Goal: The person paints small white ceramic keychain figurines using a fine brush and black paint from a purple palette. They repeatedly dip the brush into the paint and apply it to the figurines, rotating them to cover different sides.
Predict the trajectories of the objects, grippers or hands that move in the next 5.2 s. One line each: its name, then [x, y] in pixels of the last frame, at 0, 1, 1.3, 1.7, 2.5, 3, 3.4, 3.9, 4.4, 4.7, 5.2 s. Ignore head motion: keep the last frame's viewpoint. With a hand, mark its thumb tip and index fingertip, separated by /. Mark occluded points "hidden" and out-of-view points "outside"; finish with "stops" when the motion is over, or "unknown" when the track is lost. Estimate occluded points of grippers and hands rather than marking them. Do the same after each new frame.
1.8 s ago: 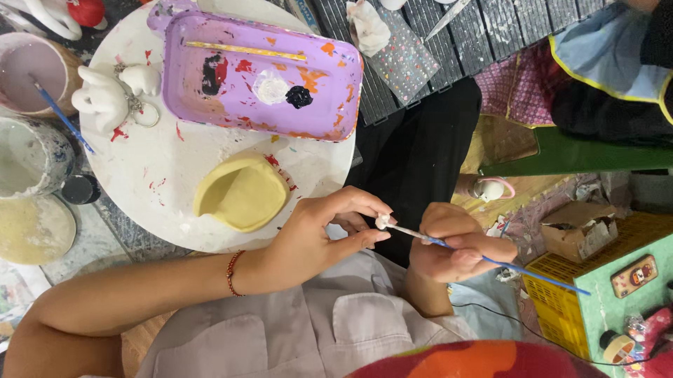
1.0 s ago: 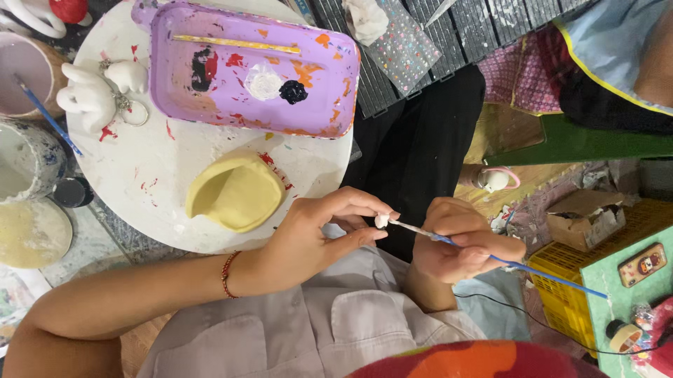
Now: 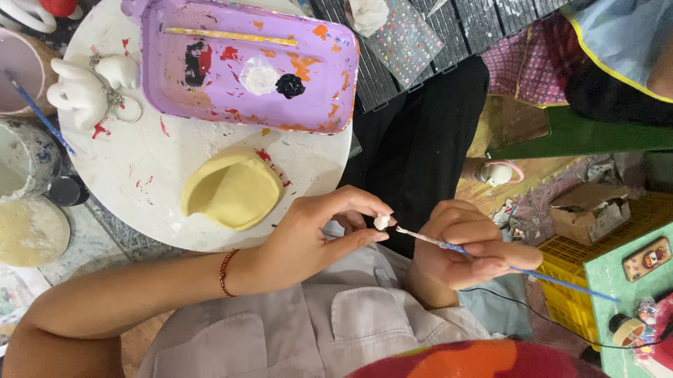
fine blue paintbrush with white-stained ferrule: [507, 266] [498, 275] [499, 275] [500, 272] [502, 265] [503, 265] [504, 265] [504, 264] [507, 267] [513, 276] [495, 272]
right hand: [497, 261]/[484, 245] [469, 264]/[469, 247] [474, 266]/[468, 249] [475, 264]/[471, 247] [480, 260]/[472, 242] [480, 257]/[472, 241] [479, 259]/[471, 243] [482, 257]/[472, 241] [486, 261]/[476, 243] [499, 270]/[485, 251] [476, 268]/[470, 247]

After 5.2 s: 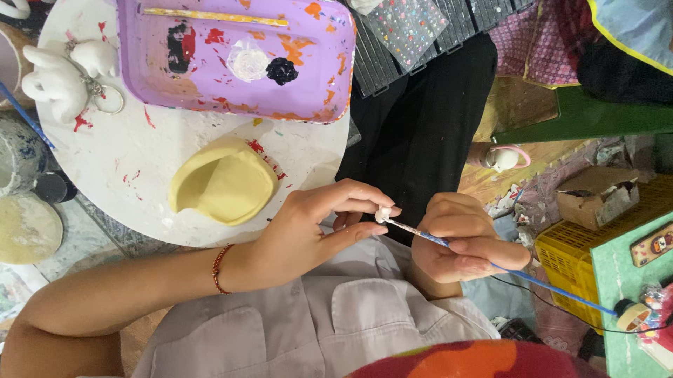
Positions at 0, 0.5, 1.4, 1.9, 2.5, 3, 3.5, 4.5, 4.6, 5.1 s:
fine blue paintbrush with white-stained ferrule: [501, 267] [505, 249] [498, 273] [516, 256] [484, 222] [492, 227] [485, 230] [500, 266] [491, 271] [498, 287]
right hand: [481, 263]/[475, 240] [485, 246]/[476, 229] [490, 277]/[483, 246] [506, 249]/[495, 234] [485, 225]/[471, 209] [496, 225]/[480, 212] [486, 228]/[477, 214] [488, 265]/[485, 240] [474, 266]/[477, 244] [477, 282]/[479, 252]

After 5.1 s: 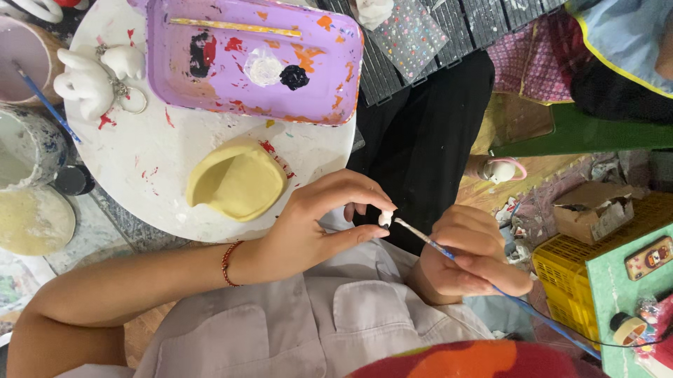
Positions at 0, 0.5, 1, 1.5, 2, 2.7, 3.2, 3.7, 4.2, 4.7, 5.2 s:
tiny white figurine with black spots: [386, 218] [385, 218] [386, 219] [386, 218] [385, 214] [388, 221] [372, 117] [385, 145] [394, 153] [411, 147] [427, 137]
fine blue paintbrush with white-stained ferrule: [496, 288] [492, 289] [494, 292] [499, 284] [491, 255] [551, 227] [505, 213] [484, 262] [468, 255] stops
left hand: [381, 237]/[388, 209] [381, 233]/[391, 207] [381, 235]/[390, 210] [381, 234]/[389, 209] [381, 231]/[388, 205] [379, 245]/[393, 210] [348, 129]/[383, 104] [365, 159]/[409, 133] [366, 166]/[419, 140] [379, 164]/[445, 124] [392, 160]/[468, 114]
right hand: [476, 282]/[479, 254] [464, 275]/[468, 256] [466, 267]/[470, 255] [473, 274]/[475, 249] [483, 254]/[471, 233] [572, 239]/[548, 211] [510, 216]/[514, 199] [504, 280]/[517, 259] [485, 282]/[492, 250] [482, 273]/[507, 255] [454, 255]/[501, 237]

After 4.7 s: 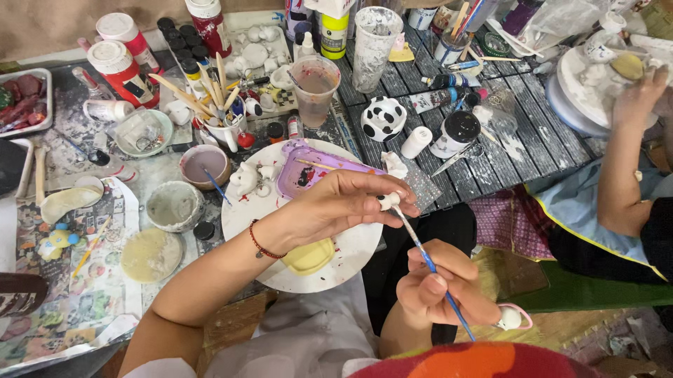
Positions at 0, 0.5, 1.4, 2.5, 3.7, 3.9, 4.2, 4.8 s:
tiny white figurine with black spots: [389, 201] [391, 193] [398, 178] [396, 170] [399, 171] [398, 170] [399, 164] [349, 119]
fine blue paintbrush with white-stained ferrule: [433, 271] [427, 263] [440, 247] [444, 242] [445, 245] [446, 247] [479, 240] [394, 152]
left hand: [374, 206]/[404, 193] [377, 198]/[409, 187] [383, 186]/[412, 168] [381, 177]/[410, 162] [383, 177]/[410, 162] [383, 177]/[409, 163] [387, 172]/[408, 158] [344, 133]/[351, 111]
right hand: [435, 278]/[457, 280] [413, 258]/[444, 258] [441, 253]/[463, 251] [448, 246]/[466, 244] [447, 247]/[466, 244] [453, 249]/[471, 252] [475, 236]/[493, 232] [378, 152]/[384, 152]

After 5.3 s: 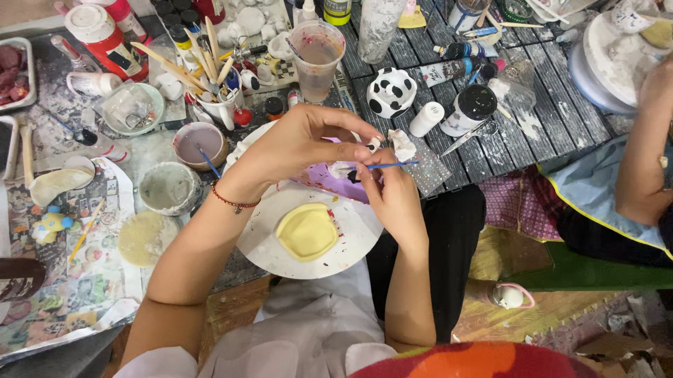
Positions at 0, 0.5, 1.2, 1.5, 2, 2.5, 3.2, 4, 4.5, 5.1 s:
tiny white figurine with black spots: [372, 145] [377, 152] [401, 197] [400, 197] [402, 202] [402, 208] [403, 216] [406, 224] stops
fine blue paintbrush with white-stained ferrule: [379, 166] [462, 191] [486, 263] [487, 269] [486, 266] [497, 272] [505, 273] [510, 274] [512, 270] [509, 280]
left hand: [362, 156]/[375, 140] [362, 155]/[386, 147] [387, 204]/[407, 192] [387, 202]/[405, 192] [388, 211]/[406, 200] [389, 217]/[408, 204] [390, 229]/[407, 213] [392, 238]/[410, 221] stops
right hand: [360, 169]/[367, 164] [444, 172]/[450, 175] [479, 258]/[491, 248] [478, 261]/[492, 255] [477, 258]/[490, 252] [489, 259]/[496, 255] [508, 267]/[497, 259] [504, 267]/[504, 258] [501, 264]/[503, 254] [507, 269]/[507, 261]

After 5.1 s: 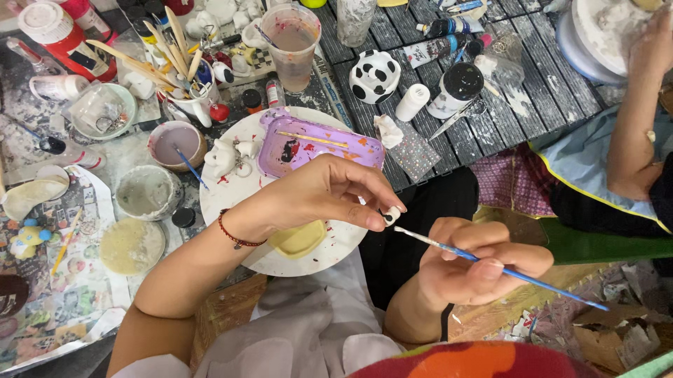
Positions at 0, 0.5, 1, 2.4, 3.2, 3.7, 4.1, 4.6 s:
tiny white figurine with black spots: [391, 215] [392, 214] [390, 208] [405, 201] [434, 193] [433, 189] [422, 191] [412, 194]
fine blue paintbrush with white-stained ferrule: [498, 268] [491, 269] [491, 269] [471, 220] [498, 213] [495, 210] [483, 210] [473, 210]
left hand: [376, 229]/[395, 214] [378, 226]/[398, 213] [377, 218]/[396, 204] [381, 183]/[406, 164] [361, 149]/[368, 169] [372, 164]/[384, 161] [375, 173]/[364, 169] [384, 199]/[398, 137]
right hand: [496, 258]/[497, 248] [494, 264]/[494, 251] [491, 262]/[493, 249] [396, 203]/[443, 223] [419, 195]/[474, 214] [417, 193]/[472, 212] [408, 192]/[461, 212] [399, 198]/[452, 212]

